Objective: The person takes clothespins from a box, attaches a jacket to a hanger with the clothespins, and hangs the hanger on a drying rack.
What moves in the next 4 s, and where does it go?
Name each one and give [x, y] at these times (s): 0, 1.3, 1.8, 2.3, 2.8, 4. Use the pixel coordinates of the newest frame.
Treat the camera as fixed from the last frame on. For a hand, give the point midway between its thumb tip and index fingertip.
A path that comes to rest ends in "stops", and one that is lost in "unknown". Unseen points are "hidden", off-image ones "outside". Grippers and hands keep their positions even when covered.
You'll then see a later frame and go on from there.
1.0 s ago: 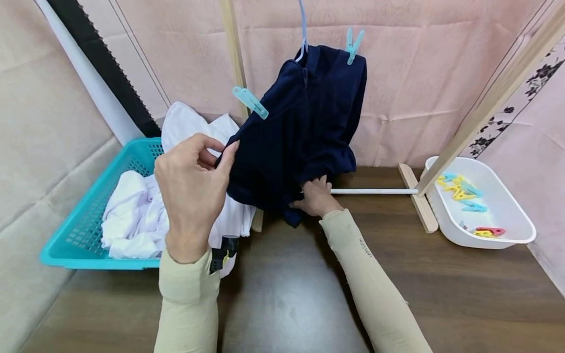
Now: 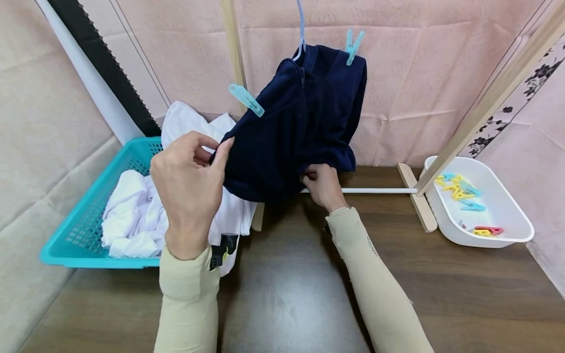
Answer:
white jacket on pink hanger: [181, 186] [181, 186] [181, 186] [176, 200] [181, 199] hidden
left hand: [221, 142] [188, 154] [149, 195] unknown

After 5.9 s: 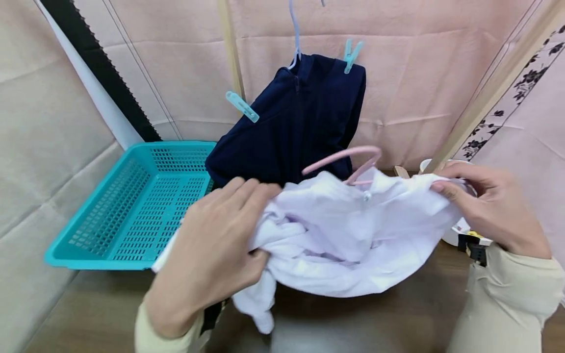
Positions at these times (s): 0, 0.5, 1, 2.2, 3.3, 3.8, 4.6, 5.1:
white jacket on pink hanger: [340, 233] [361, 210] [340, 226] [318, 220] [320, 224] stops
light blue clothespin: hidden hidden hidden hidden [472, 201] [470, 195] [489, 154] [461, 155]
left hand: [266, 215] [301, 191] [277, 175] [230, 169] stops
right hand: [429, 185] [443, 169] [445, 160] [467, 195] [464, 210] [466, 177] [494, 137] [473, 137]

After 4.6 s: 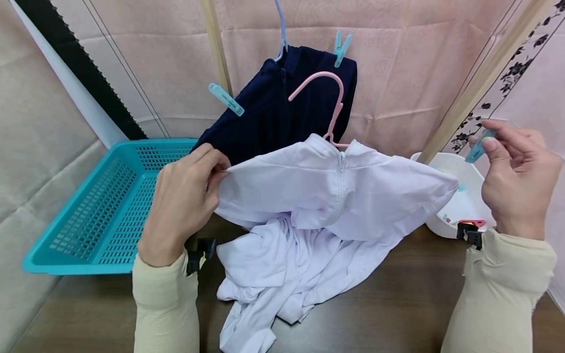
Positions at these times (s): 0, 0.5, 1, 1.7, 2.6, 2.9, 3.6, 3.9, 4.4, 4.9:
light blue clothespin: [478, 147] [452, 148] [413, 153] [396, 151] [397, 150] [397, 150] [399, 151] [402, 150] [404, 148] [409, 144]
light blue clothespin: hidden hidden hidden hidden hidden [453, 212] [454, 195] [465, 167] [503, 124] [344, 164]
right hand: [483, 130] [464, 130] [421, 138] [450, 135] [442, 213] [450, 202] [459, 186] [457, 164] [498, 116] [352, 161]

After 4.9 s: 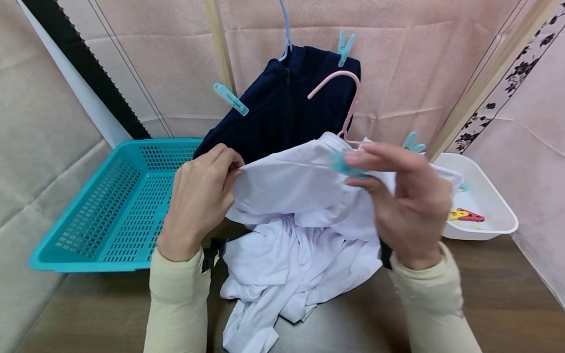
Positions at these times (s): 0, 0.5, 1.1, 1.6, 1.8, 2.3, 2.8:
light blue clothespin: [412, 145] [413, 153] [419, 159] [415, 161] [410, 166] [418, 166] hidden
light blue clothespin: [347, 166] [264, 172] [263, 171] [256, 165] [256, 164] [255, 163] hidden
right hand: [356, 162] [261, 179] [260, 167] [312, 157] [406, 153] [429, 190] unknown

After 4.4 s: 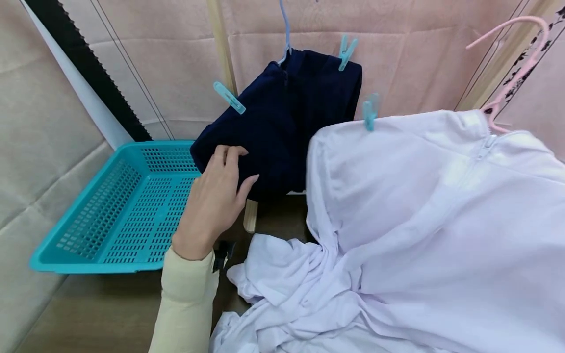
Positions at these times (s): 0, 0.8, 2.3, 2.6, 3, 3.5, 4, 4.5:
white jacket on pink hanger: hidden [395, 229] [343, 237] [342, 233] [343, 197] [347, 163] [345, 182] [345, 179]
light blue clothespin: hidden [479, 156] [359, 157] [362, 152] [347, 126] [355, 75] [349, 98] [341, 98]
light blue clothespin: hidden [402, 96] [406, 100] [432, 91] [431, 54] [436, 14] [426, 50] [418, 51]
left hand: [249, 164] [325, 207] [303, 214] [295, 214] [282, 193] [291, 146] [302, 158] [290, 160]

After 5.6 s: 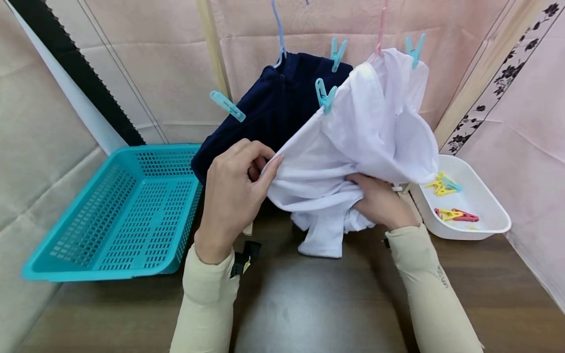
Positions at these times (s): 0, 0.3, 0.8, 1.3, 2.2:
white jacket on pink hanger: [355, 152] [366, 134] [368, 126] [376, 129] [376, 130]
light blue clothespin: [325, 96] [333, 97] [336, 101] [341, 104] [342, 103]
light blue clothespin: [414, 50] [421, 47] [423, 39] [434, 31] [437, 31]
left hand: [276, 162] [283, 163] [291, 168] stops
right hand: [342, 190] [363, 165] [354, 171] [350, 185] [342, 191]

